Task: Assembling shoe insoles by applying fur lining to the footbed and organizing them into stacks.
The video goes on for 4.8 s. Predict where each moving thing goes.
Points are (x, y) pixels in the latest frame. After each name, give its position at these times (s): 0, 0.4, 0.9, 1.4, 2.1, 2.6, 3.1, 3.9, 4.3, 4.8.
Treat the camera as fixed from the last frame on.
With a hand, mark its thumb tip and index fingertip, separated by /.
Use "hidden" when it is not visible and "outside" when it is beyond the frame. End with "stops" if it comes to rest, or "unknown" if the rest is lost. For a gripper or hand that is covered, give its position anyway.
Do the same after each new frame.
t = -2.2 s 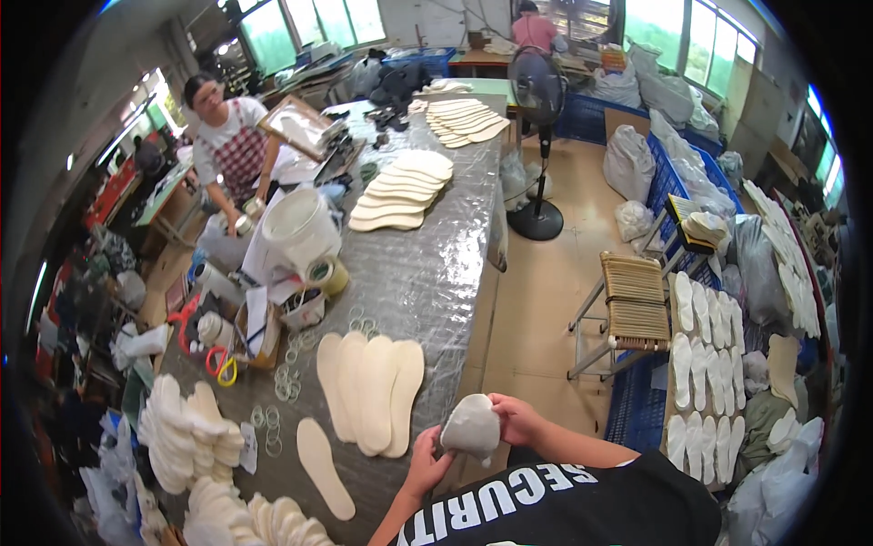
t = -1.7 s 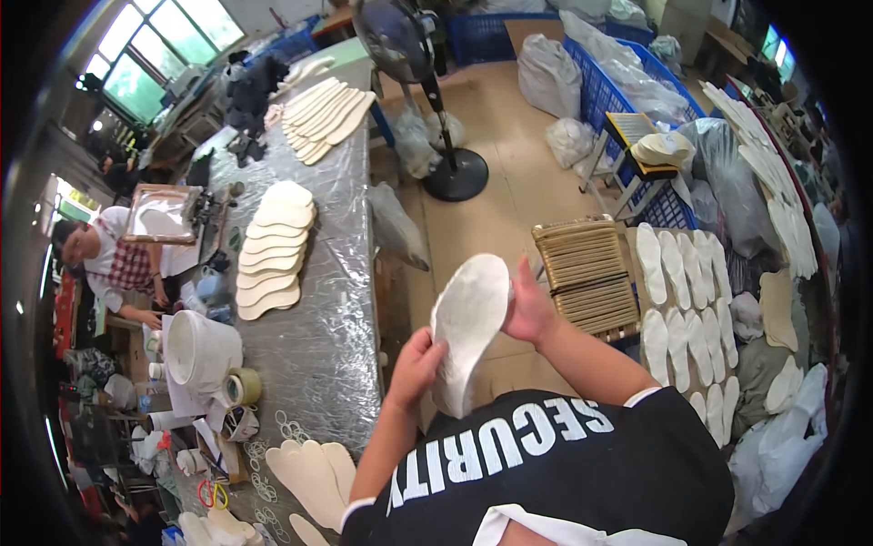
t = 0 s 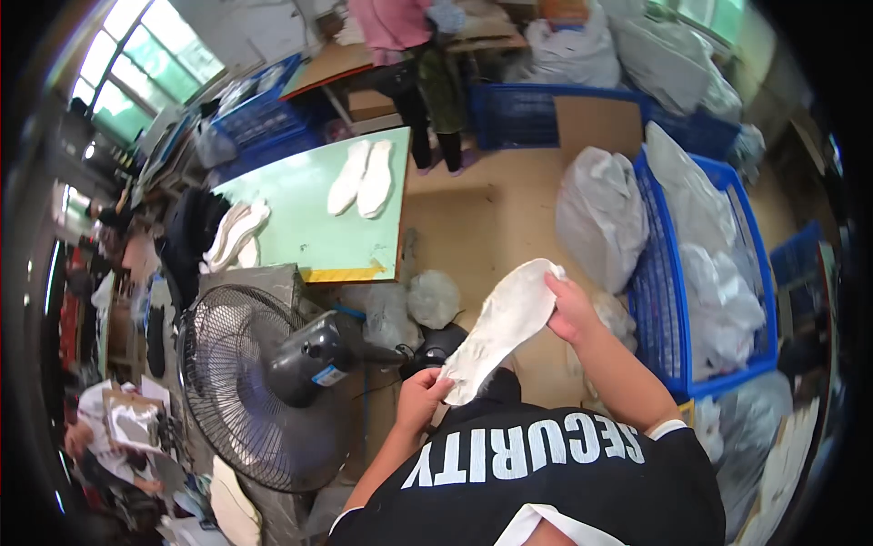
white fur-lined insole: (499, 328) (474, 239) (389, 180) (319, 177) (314, 190) (315, 179) stops
left hand: (450, 383)/(453, 377) (436, 289)/(436, 288) (416, 235)/(407, 238) (369, 137)/(357, 138) (386, 181)/(380, 185) (394, 234)/(395, 237) (396, 231)/(399, 228) (405, 240)/(409, 238) (402, 241)/(408, 235) (388, 247)/(403, 242)
right hand: (546, 278)/(531, 277) (515, 201)/(510, 202) (374, 148)/(375, 150) (295, 205)/(295, 205) (322, 171)/(321, 175) (394, 155)/(389, 158) (397, 157)/(392, 161) (344, 164)/(343, 165) (346, 164)/(348, 164) (348, 158)/(342, 161)

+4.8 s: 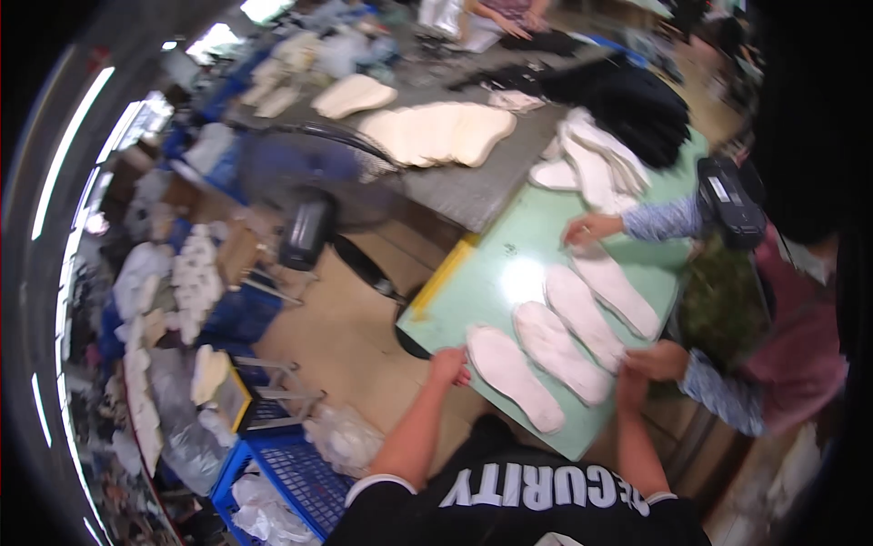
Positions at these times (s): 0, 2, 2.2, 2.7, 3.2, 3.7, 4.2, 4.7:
left hand: (467, 343)/(468, 361) (360, 435)/(359, 440) (362, 444)/(360, 449) (366, 446)/(365, 451) (368, 441)/(368, 446) (452, 389)/(455, 389) (574, 395)/(579, 401) (570, 383)/(572, 388)
right hand: (626, 366)/(630, 356) (624, 288)/(627, 283) (626, 287)/(628, 285) (625, 275)/(628, 276) (622, 274)/(627, 272) (651, 332)/(662, 323) (645, 300)/(653, 289) (630, 324)/(630, 315)

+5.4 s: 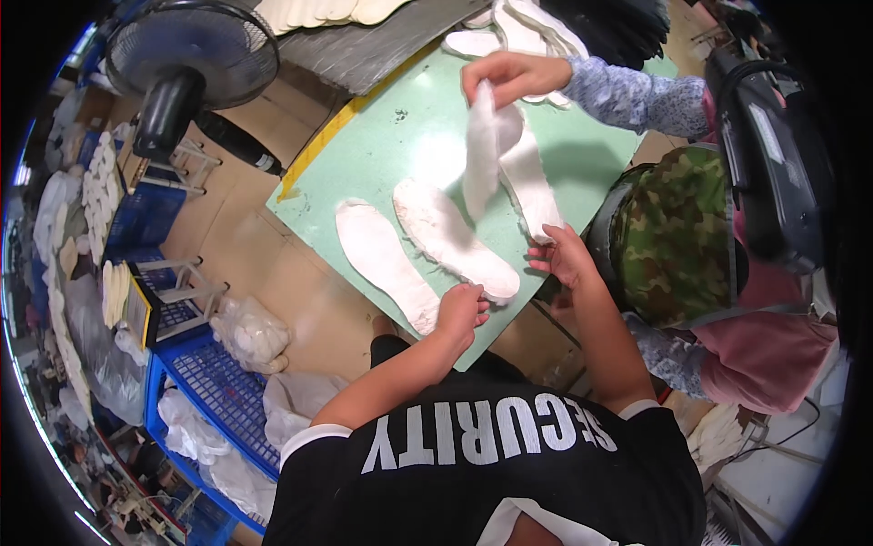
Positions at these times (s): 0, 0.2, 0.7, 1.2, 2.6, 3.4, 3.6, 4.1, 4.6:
stained white fur-lined insole: (454, 240) (454, 240) (454, 240) (453, 242) (576, 375) (577, 370) (578, 373) (579, 382) (600, 375)
white fur-lined insole: (529, 180) (525, 180) (516, 201) (503, 219) (682, 451) (687, 454) (687, 466) (667, 410) (683, 385)
left hand: (481, 290)/(482, 291) (478, 291)/(482, 290) (481, 288)/(485, 291) (474, 295)/(476, 298) (488, 298)/(486, 301) (408, 294)/(409, 296) (422, 303)/(422, 297) (564, 257)/(587, 239) (553, 228)/(566, 215)
right hand: (542, 228)/(539, 225) (543, 228)/(542, 224) (544, 253)/(536, 251) (532, 270)/(512, 272) (631, 408)/(604, 380) (625, 402)/(601, 376) (630, 402)/(605, 375) (612, 423)/(588, 399) (624, 420)/(601, 397)

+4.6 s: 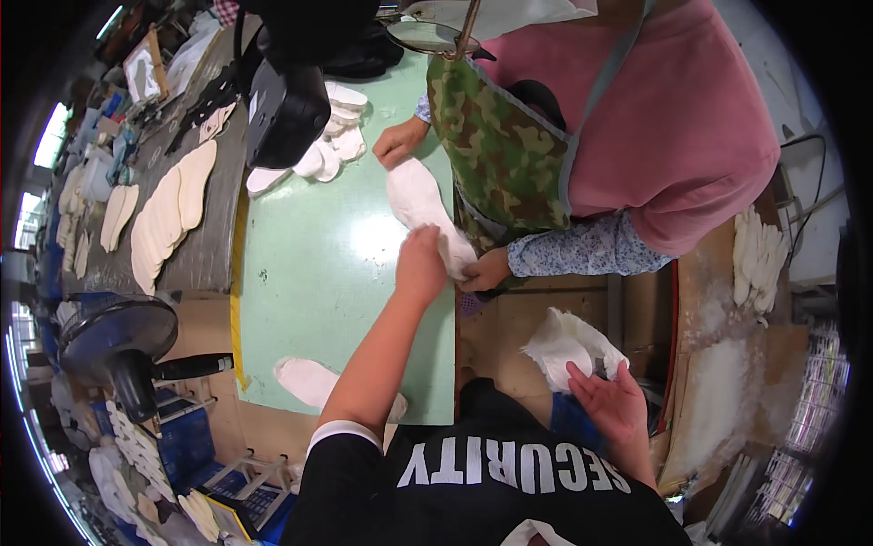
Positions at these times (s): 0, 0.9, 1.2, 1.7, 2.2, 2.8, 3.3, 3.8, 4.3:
white fur-lined insole: (316, 384) (316, 384) (316, 384) (343, 399) (338, 414) (292, 541) (260, 538) (212, 513) (121, 427)
stained white fur-lined insole: (557, 352) (541, 363) (511, 372) (504, 378) (476, 400) (259, 494) (203, 496) (136, 450) (94, 328)
white fur-lined insole: (597, 341) (580, 343) (557, 342) (549, 339) (535, 350) (251, 467) (183, 476) (117, 431) (83, 306)
left hand: (435, 255)/(438, 234) (403, 370)/(404, 357) (374, 421)/(379, 420) (401, 411)/(403, 416) (384, 438)/(382, 439) (307, 538)/(304, 527) outside/(276, 543) (228, 528)/(227, 524) (123, 434)/(123, 432)
right hand: (626, 360)/(590, 356) (609, 359)/(577, 353) (593, 354)/(557, 352) (585, 345)/(547, 348) (574, 370)/(527, 367) (247, 480)/(246, 474) (175, 484)/(189, 479) (109, 435)/(117, 433) (73, 314)/(80, 316)

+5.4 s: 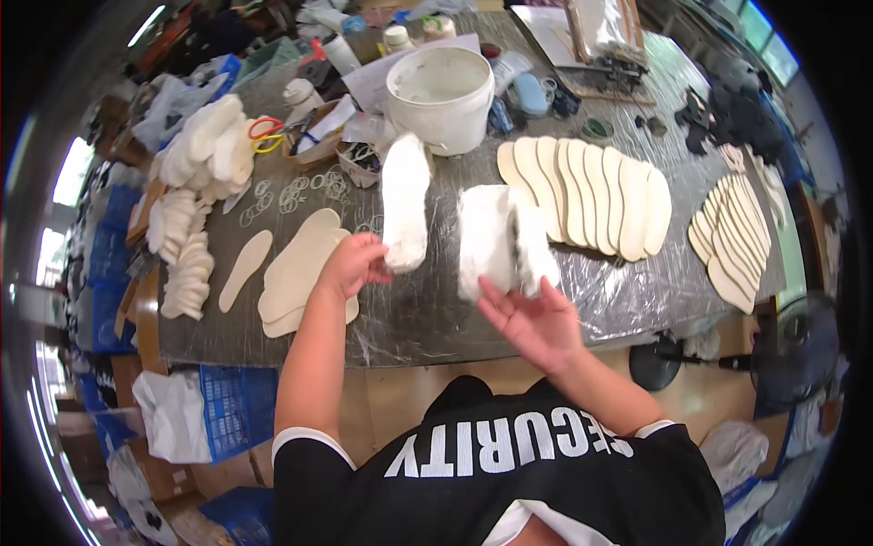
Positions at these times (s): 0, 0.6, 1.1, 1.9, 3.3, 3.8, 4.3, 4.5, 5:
white fur-lined insole: (405, 201) (380, 239) stops
stained white fur-lined insole: (484, 242) (433, 282) (420, 287) stops
white fur-lined insole: (533, 248) (487, 287) (494, 289) (472, 299) stops
single beige insole: (244, 270) (244, 270) (244, 270) (244, 270) (218, 243) (285, 251) (263, 273) (254, 238) hidden
small fanned stack of beige insoles: (300, 273) (300, 273) (300, 273) (300, 273) (300, 273) (300, 273) (287, 301) (285, 274) (333, 159)
left hand: (383, 249)/(386, 250) (424, 340)/(422, 343) (391, 330)/(394, 330) (295, 310)/(285, 303) (202, 272)/(203, 268) (252, 291)/(244, 272) (262, 331)/(266, 313) (254, 309)/(255, 285) (283, 207)/(289, 205)
right hand: (543, 275)/(512, 266) (474, 349)/(461, 351) (485, 354)/(507, 332) (493, 338)/(490, 341) (326, 321)/(336, 300) (317, 337)/(336, 318) (313, 316)/(350, 300) (310, 294)/(352, 277) (339, 331)/(342, 328)

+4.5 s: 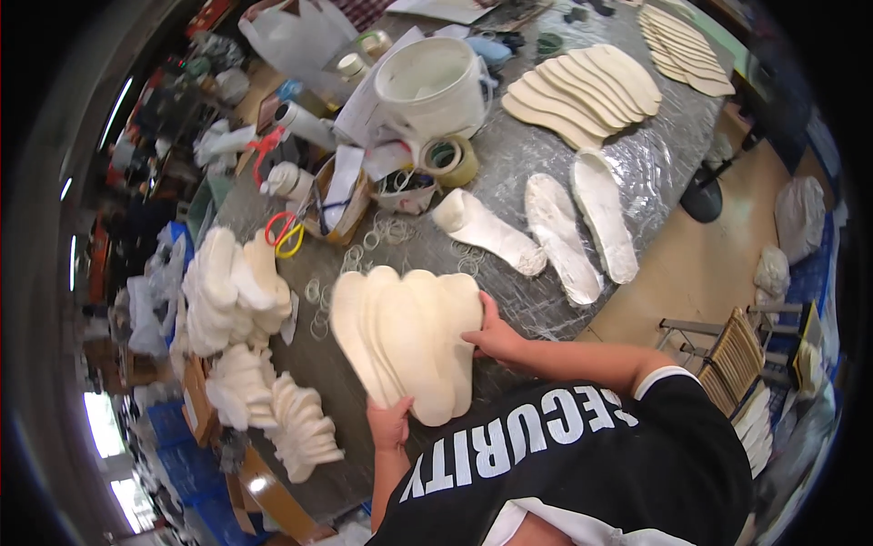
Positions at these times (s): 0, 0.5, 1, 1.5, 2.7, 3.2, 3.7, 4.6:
small fanned stack of beige insoles: (413, 341) (376, 218) stops
thick stack of beige insoles: hidden (732, 540) (732, 540) (732, 540) (730, 538) (733, 536) outside (756, 498)
left hand: (407, 399)/(386, 378) (348, 292)/(351, 287) (547, 279)/(541, 293) (720, 353)/(718, 351) (746, 518)/(747, 515) (745, 519)/(747, 516) (698, 539)/(705, 543) (718, 516)/(741, 506)
right hand: (460, 335)/(479, 293) (515, 343)/(512, 340) (636, 476)/(634, 472) (674, 538)/(675, 534) outside/(711, 544) outside (669, 545)/(677, 538) (718, 486)/(723, 464)

